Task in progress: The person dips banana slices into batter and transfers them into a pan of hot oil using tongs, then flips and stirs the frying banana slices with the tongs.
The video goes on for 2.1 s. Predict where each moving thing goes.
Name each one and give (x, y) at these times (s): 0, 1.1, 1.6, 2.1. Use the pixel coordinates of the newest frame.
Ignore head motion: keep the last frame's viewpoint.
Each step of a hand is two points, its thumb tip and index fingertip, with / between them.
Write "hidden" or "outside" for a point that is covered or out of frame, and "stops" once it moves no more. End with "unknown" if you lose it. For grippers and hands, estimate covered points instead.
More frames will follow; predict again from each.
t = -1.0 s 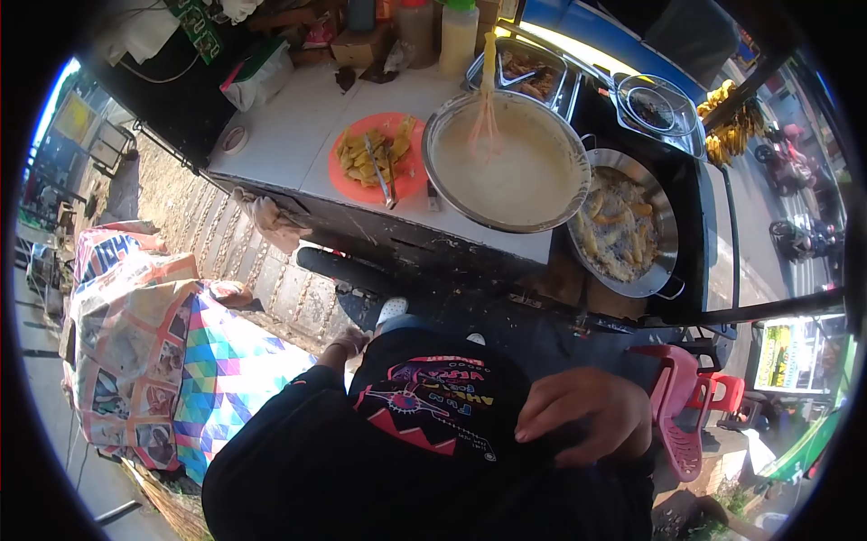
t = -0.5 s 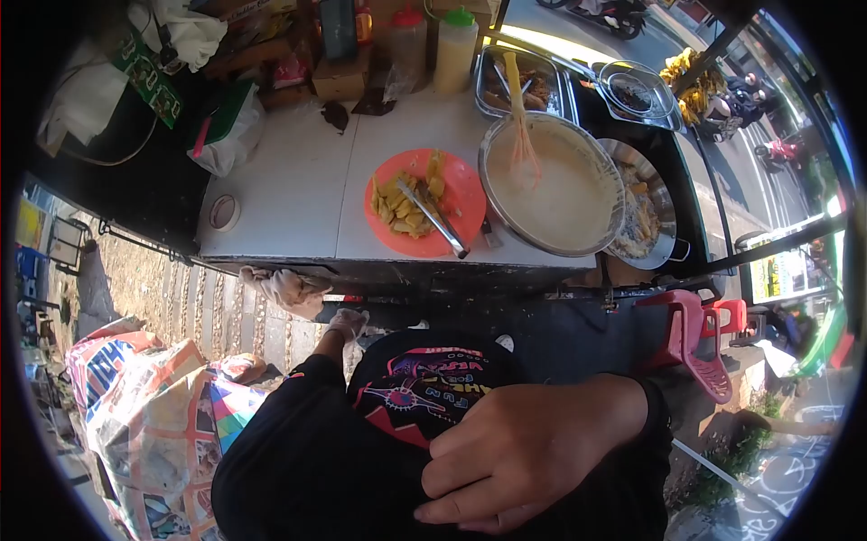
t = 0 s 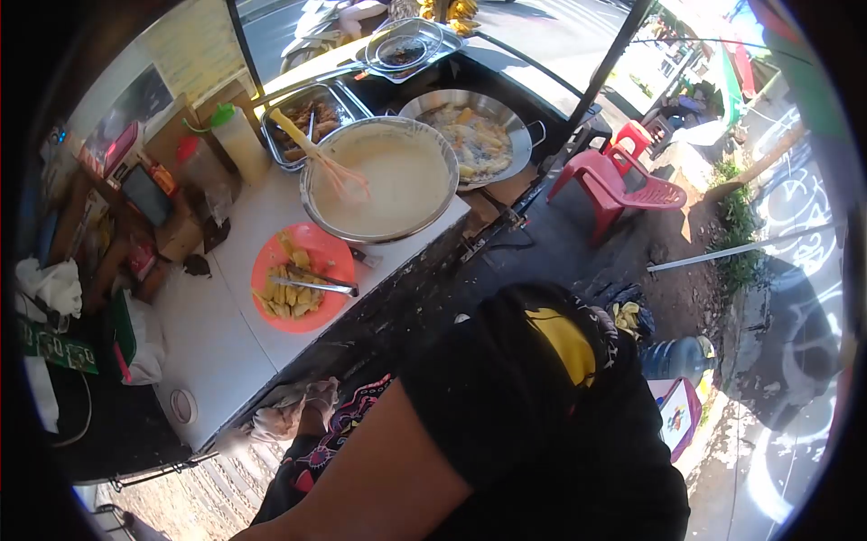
small kitchen knife: (359, 253) hidden (376, 266) (505, 308)
left hand: (342, 375)/(344, 389) (348, 433)/(349, 443) (352, 398)/(352, 408) (370, 372)/(361, 368)
right hand: outside (383, 289)/(372, 264) (402, 288)/(401, 267) (531, 325)/(530, 324)

